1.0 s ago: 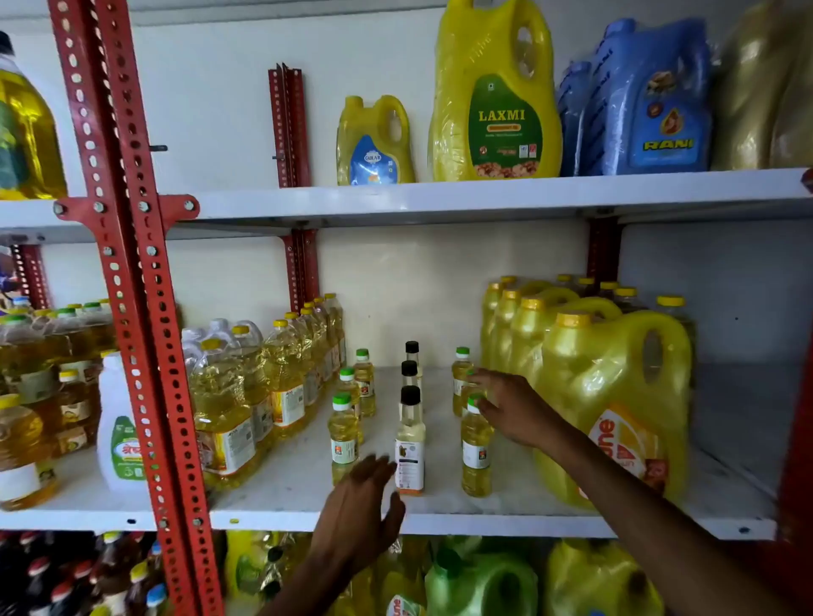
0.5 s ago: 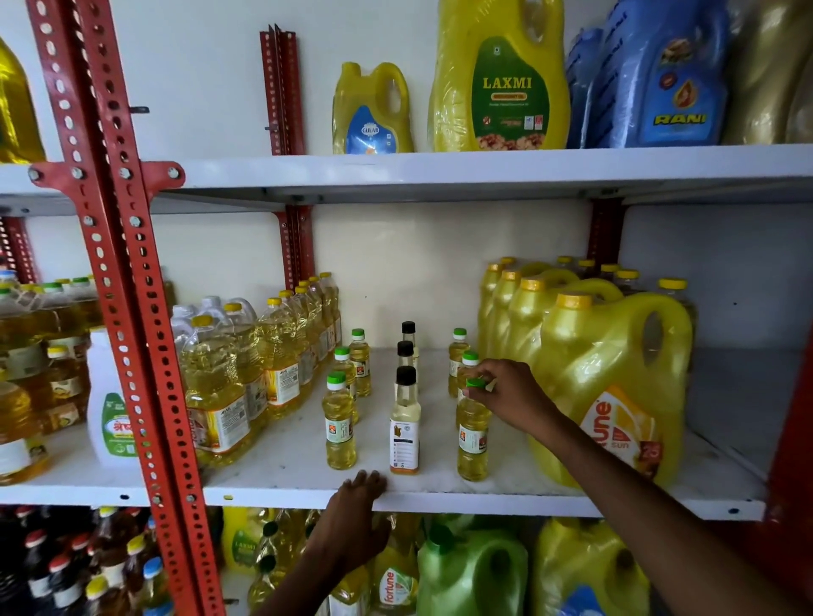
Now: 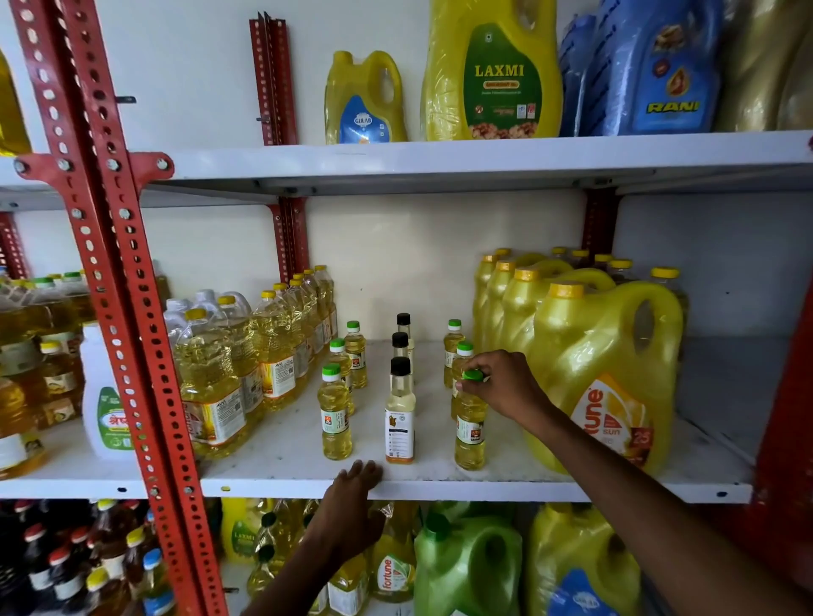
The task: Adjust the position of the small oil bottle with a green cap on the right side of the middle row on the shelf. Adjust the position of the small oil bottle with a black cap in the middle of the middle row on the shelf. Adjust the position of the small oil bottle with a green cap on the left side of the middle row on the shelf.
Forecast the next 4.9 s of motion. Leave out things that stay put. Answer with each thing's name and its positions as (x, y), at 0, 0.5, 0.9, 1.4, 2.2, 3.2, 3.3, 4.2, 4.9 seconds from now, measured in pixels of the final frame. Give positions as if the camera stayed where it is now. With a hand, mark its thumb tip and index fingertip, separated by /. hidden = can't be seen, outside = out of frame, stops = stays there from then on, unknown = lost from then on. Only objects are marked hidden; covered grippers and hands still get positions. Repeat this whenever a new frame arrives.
left hand: (378, 509)/(378, 456) (376, 512)/(377, 458) (376, 510)/(378, 456) (358, 512)/(363, 457) (362, 511)/(363, 456) (363, 513)/(362, 457) (363, 512)/(362, 457) (291, 512)/(294, 456) (301, 514)/(298, 464)
right hand: (457, 388)/(463, 369) (454, 390)/(461, 373) (455, 391)/(463, 374) (415, 366)/(409, 335) (385, 383)/(390, 360) (387, 388)/(387, 368) (385, 388)/(385, 369) (332, 376)/(320, 368) (308, 389)/(312, 374)

